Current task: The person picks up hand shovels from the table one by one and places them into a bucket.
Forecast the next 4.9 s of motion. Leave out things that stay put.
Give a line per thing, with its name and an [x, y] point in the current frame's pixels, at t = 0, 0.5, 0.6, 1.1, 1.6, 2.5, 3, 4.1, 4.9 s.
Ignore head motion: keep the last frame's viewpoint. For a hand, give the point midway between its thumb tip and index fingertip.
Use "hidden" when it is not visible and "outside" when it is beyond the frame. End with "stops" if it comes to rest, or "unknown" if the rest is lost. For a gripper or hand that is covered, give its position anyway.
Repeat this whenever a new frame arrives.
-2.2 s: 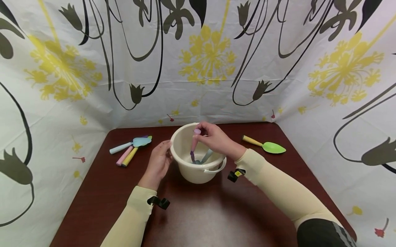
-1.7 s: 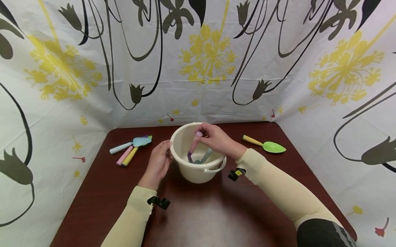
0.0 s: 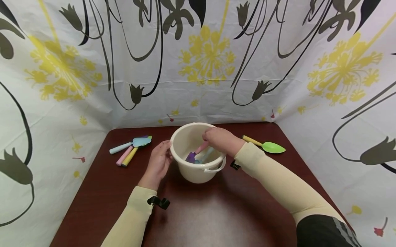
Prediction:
green shovel with yellow handle: [262, 145] [262, 145] [262, 145] [262, 145] [262, 145] [262, 145] [262, 145] [245, 138] [248, 134]
right hand: [213, 143] [213, 144] [214, 144] [212, 143] [211, 138] [245, 130] [249, 135] [248, 138] [251, 134]

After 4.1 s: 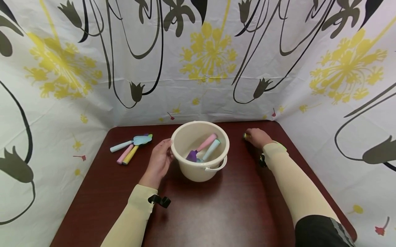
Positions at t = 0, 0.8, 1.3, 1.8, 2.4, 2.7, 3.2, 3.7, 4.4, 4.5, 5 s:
green shovel with yellow handle: [247, 137] [250, 132] [263, 140] [265, 138] [258, 136] [255, 135] [253, 128] [251, 124] [234, 120] [229, 119] [216, 119]
right hand: [249, 136] [252, 132] [256, 128] [262, 123] [261, 119] [260, 118] [265, 108] [261, 103] [247, 96] [243, 96] [227, 96]

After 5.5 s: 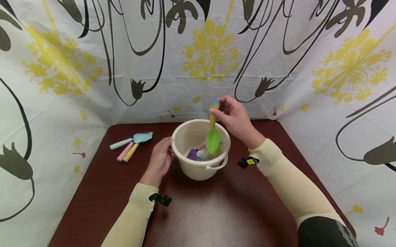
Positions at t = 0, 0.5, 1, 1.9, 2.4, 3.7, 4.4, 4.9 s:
green shovel with yellow handle: [212, 128] [206, 141] [200, 152] [200, 156] [199, 157] [189, 155] [197, 159] [197, 159]
right hand: [216, 108] [208, 125] [203, 136] [200, 147] [195, 151] [188, 156] [201, 141] [226, 125]

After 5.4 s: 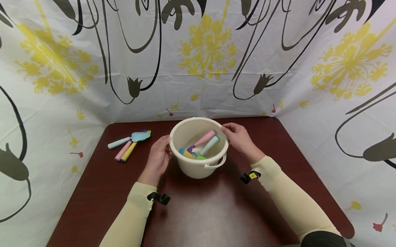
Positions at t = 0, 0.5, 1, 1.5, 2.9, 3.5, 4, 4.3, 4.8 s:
light blue shovel: [130, 139] [130, 139] [130, 139] [130, 139] [131, 138] [131, 138] [129, 137] [129, 134] [127, 131]
left hand: [175, 136] [175, 137] [175, 136] [175, 136] [117, 141] [120, 145] [119, 145] [119, 140] [115, 134]

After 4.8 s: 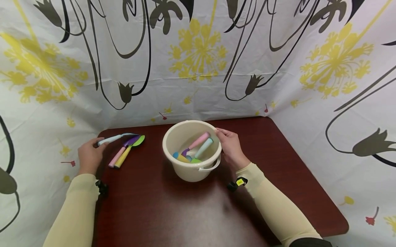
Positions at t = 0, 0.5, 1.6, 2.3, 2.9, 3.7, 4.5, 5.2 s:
light blue shovel: [119, 137] [117, 134] [131, 121] [156, 121] [169, 128] [186, 140] [195, 148] [198, 151]
left hand: [108, 140] [107, 138] [114, 126] [138, 125] [152, 128] [170, 136] [184, 143] [191, 145]

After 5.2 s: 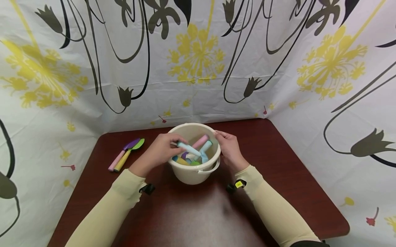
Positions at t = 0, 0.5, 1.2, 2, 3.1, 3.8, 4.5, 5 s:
light blue shovel: [197, 153] [198, 155] [197, 157] [197, 157] [194, 160] [192, 161] stops
left hand: [190, 148] [192, 150] [193, 152] [193, 151] [187, 154] [188, 152] [185, 140] [152, 136]

